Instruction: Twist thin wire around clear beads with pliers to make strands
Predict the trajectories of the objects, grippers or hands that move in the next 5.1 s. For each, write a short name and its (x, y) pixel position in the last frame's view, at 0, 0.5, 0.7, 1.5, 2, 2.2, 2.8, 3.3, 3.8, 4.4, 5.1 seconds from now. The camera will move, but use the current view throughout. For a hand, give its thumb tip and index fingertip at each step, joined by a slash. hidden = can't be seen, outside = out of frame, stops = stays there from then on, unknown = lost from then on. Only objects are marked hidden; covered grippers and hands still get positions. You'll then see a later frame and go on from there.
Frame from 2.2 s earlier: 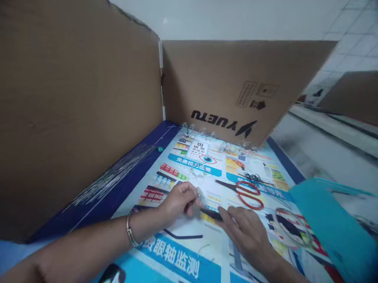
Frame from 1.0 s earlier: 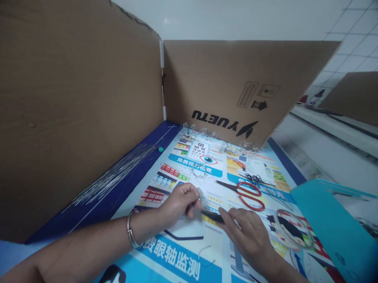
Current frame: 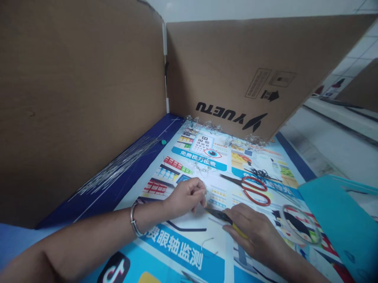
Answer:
yellow-handled pliers: (224, 217) (228, 223) (229, 223) (221, 218) (218, 218) (217, 218) (217, 219) (216, 219) (219, 221) (220, 224) (225, 218)
wire strand with clear beads: (206, 197) (208, 200) (209, 201) (205, 193) (204, 190) (204, 190) (204, 190) (205, 189) (211, 200) (208, 189) (209, 191)
left hand: (207, 192)/(204, 195) (208, 198)/(208, 204) (207, 200)/(208, 206) (203, 191)/(201, 191) (205, 192)/(203, 195) (206, 193)/(203, 196) (207, 193)/(204, 196) (208, 193)/(204, 195) (209, 196)/(210, 204) (211, 202)/(212, 211) (203, 188)/(202, 195)
right hand: (228, 226)/(224, 216) (229, 231)/(225, 227) (230, 233)/(226, 229) (230, 222)/(222, 212) (229, 223)/(219, 212) (229, 223)/(219, 212) (229, 224)/(218, 212) (228, 225)/(217, 213) (222, 228)/(216, 214) (221, 231)/(216, 218) (224, 226)/(222, 213)

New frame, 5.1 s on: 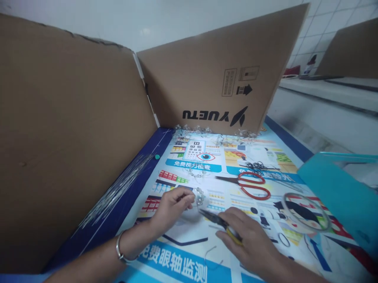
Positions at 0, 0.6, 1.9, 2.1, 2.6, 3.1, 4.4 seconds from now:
yellow-handled pliers: (221, 222) (221, 216) (223, 219) (223, 219) (223, 218) (226, 208) (228, 210)
wire strand with clear beads: (200, 198) (200, 194) (200, 196) (200, 196) (199, 196) (197, 195) (202, 228)
left hand: (193, 196)/(194, 203) (197, 202)/(199, 202) (201, 210)/(198, 215) (202, 209)/(198, 214) (201, 205)/(198, 211) (187, 194)/(187, 189) (191, 215)/(199, 207)
right hand: (221, 231)/(217, 217) (220, 222)/(217, 214) (219, 227)/(218, 222) (219, 227)/(218, 225) (220, 224)/(218, 222) (224, 214)/(221, 211) (224, 214)/(223, 212)

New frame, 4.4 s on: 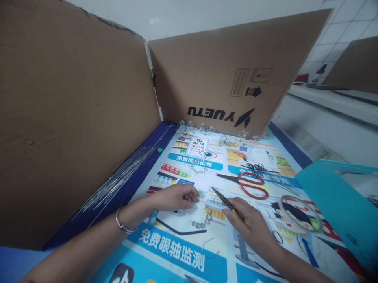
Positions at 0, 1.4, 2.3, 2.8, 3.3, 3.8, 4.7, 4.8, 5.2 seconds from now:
wire strand with clear beads: (203, 220) (198, 215) (201, 200) (198, 201) (199, 212) (201, 218) (200, 230) stops
left hand: (193, 208)/(201, 200) (192, 197)/(196, 200) (191, 196)/(195, 201) (193, 193)/(196, 194) (195, 197)/(197, 199) (198, 202)/(199, 197) (201, 211)/(203, 212) stops
right hand: (226, 209)/(224, 207) (226, 209)/(225, 205) (227, 208)/(225, 204) (227, 208)/(225, 204) (227, 207)/(225, 205) (226, 213)/(223, 205) stops

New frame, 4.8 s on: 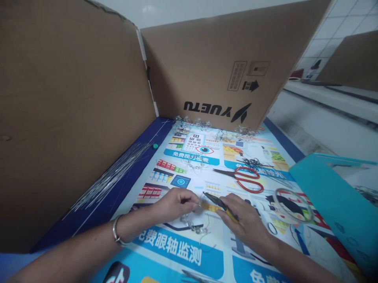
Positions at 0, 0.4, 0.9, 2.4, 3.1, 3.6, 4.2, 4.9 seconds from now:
yellow-handled pliers: (222, 205) (223, 202) (219, 208) (217, 214) (219, 214) (217, 214) (218, 213) (222, 207)
wire strand with clear beads: (197, 226) (198, 225) (195, 220) (194, 230) (192, 228) (192, 229) (195, 227) (200, 219)
left hand: (198, 207)/(199, 209) (198, 205)/(197, 208) (195, 202)/(197, 204) (199, 212)/(196, 215) (200, 208)/(193, 214) (200, 209)/(194, 214) (200, 209)/(195, 212) (199, 195)/(195, 204)
right hand: (221, 211)/(219, 201) (221, 209)/(219, 198) (219, 215)/(216, 205) (218, 220)/(215, 212) (220, 221)/(214, 211) (218, 220)/(214, 213) (218, 219)/(214, 213) (213, 218)/(216, 205)

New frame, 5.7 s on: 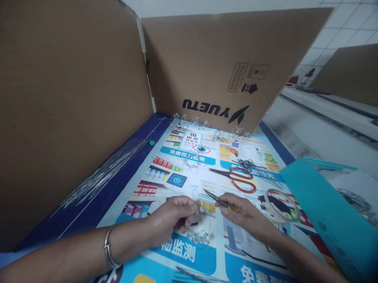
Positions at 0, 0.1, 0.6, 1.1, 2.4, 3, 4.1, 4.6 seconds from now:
yellow-handled pliers: (223, 203) (222, 206) (222, 209) (221, 206) (221, 209) (221, 208) (217, 212) (217, 212)
wire strand with clear beads: (200, 234) (199, 232) (200, 232) (194, 220) (200, 231) (199, 231) (196, 233) (195, 234)
left hand: (198, 205)/(195, 213) (198, 205)/(193, 213) (200, 207)/(194, 215) (190, 194)/(187, 203) (197, 204)/(191, 211) (196, 202)/(192, 209) (198, 205)/(198, 212) (201, 207)/(198, 213)
right hand: (221, 208)/(216, 209) (221, 212)/(218, 212) (222, 215)/(219, 216) (220, 212)/(216, 212) (220, 216)/(221, 220) (218, 213)/(218, 219) (215, 217)/(213, 222) (215, 219)/(214, 222)

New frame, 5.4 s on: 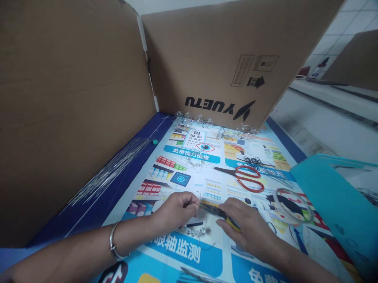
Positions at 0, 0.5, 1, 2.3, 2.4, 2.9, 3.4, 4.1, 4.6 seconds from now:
yellow-handled pliers: (220, 213) (221, 215) (220, 217) (222, 219) (221, 220) (220, 226) (223, 215) (224, 213) (211, 187)
wire strand with clear beads: (195, 230) (193, 232) (191, 234) (189, 236) (187, 237) (180, 239) (200, 229) (202, 226) (202, 226)
left hand: (197, 208)/(198, 211) (196, 210)/(197, 214) (197, 212)/(198, 216) (204, 210)/(198, 216) (204, 213)/(199, 218) (204, 219)/(199, 224) (202, 203)/(203, 209) (202, 205)/(202, 207) (205, 207)/(203, 212)
right hand: (220, 222)/(217, 213) (221, 224)/(219, 217) (220, 226)/(221, 223) (221, 228)/(218, 222) (221, 229)/(217, 222) (220, 235)/(216, 230) (222, 220)/(231, 229) (222, 217)/(232, 227) (208, 194)/(205, 193)

